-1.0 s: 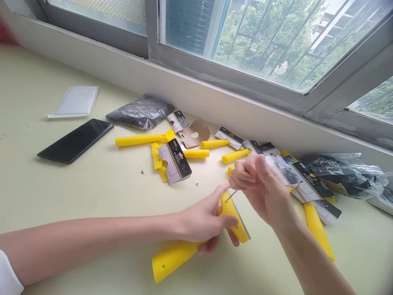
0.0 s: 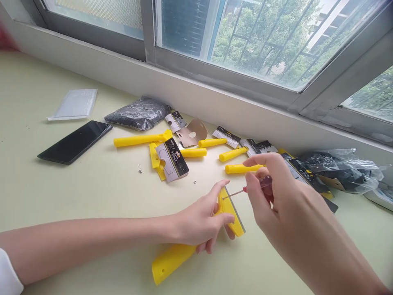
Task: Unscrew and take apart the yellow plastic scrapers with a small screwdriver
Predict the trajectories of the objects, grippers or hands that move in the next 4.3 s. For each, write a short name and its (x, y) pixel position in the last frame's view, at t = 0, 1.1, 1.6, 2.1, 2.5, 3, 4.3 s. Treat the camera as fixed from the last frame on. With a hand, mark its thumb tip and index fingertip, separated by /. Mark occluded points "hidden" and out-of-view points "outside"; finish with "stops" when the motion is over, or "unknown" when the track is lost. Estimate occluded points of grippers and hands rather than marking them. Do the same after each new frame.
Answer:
small screwdriver: (247, 188) (248, 191) (246, 184) (242, 181) (243, 186) (248, 183) (246, 190)
right hand: (251, 176)/(248, 175) (245, 190)/(239, 190) (254, 184)/(251, 182) (239, 174)/(240, 181) (251, 180)/(239, 177) (253, 183)/(248, 180) (247, 186)/(242, 189)

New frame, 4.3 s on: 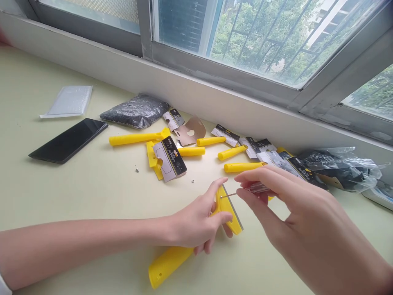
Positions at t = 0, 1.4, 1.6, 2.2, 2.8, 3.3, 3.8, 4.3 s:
small screwdriver: (244, 190) (242, 192) (248, 192) (249, 191) (246, 192) (249, 189) (250, 195) (248, 212)
right hand: (246, 187)/(241, 189) (248, 190)/(239, 197) (246, 180)/(249, 184) (240, 186)/(238, 174) (242, 183)/(243, 182) (246, 187)/(249, 191) (243, 191)/(244, 183) (231, 193)/(231, 195)

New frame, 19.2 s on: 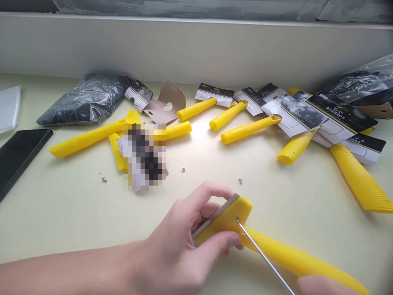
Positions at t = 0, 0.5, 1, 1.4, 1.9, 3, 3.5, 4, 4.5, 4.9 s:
yellow plastic scraper: (270, 247) (254, 212) (258, 213) (251, 212) (257, 203) (234, 192) (228, 183) (226, 180) (224, 180) (227, 182)
small screwdriver: hidden hidden outside outside (260, 294) (236, 256) (232, 232) (239, 236) (230, 236) (237, 236)
left hand: (238, 238)/(237, 206) (226, 227)/(222, 212) (224, 228)/(229, 218) (218, 227)/(216, 220) (222, 229)/(219, 203) (216, 207)/(204, 194) (212, 197)/(199, 183) (211, 196)/(197, 181) (211, 194)/(195, 180) (210, 197)/(196, 178)

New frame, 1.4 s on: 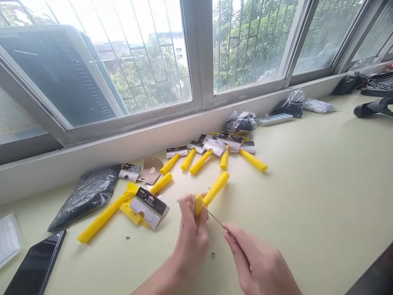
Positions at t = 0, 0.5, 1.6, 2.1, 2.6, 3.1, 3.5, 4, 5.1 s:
yellow plastic scraper: (211, 193) (209, 188) (202, 190) (199, 189) (198, 188) (197, 188) (198, 188) (197, 188) (179, 162)
small screwdriver: (226, 229) (226, 220) (211, 211) (209, 207) (209, 204) (207, 206) (210, 205) (206, 205) (232, 214)
left hand: (204, 210)/(201, 206) (203, 206)/(198, 197) (199, 201)/(192, 199) (196, 199)/(189, 197) (195, 198)/(187, 197) (194, 197)/(186, 197) (195, 198)/(186, 195) (194, 197)/(186, 196) (181, 187)/(184, 176)
right hand: (229, 238)/(221, 233) (223, 221)/(229, 232) (213, 207)/(222, 230) (213, 205)/(216, 224) (214, 200)/(215, 219) (204, 205)/(216, 222) (204, 204)/(210, 212) (204, 203)/(210, 217) (241, 218)/(240, 228)

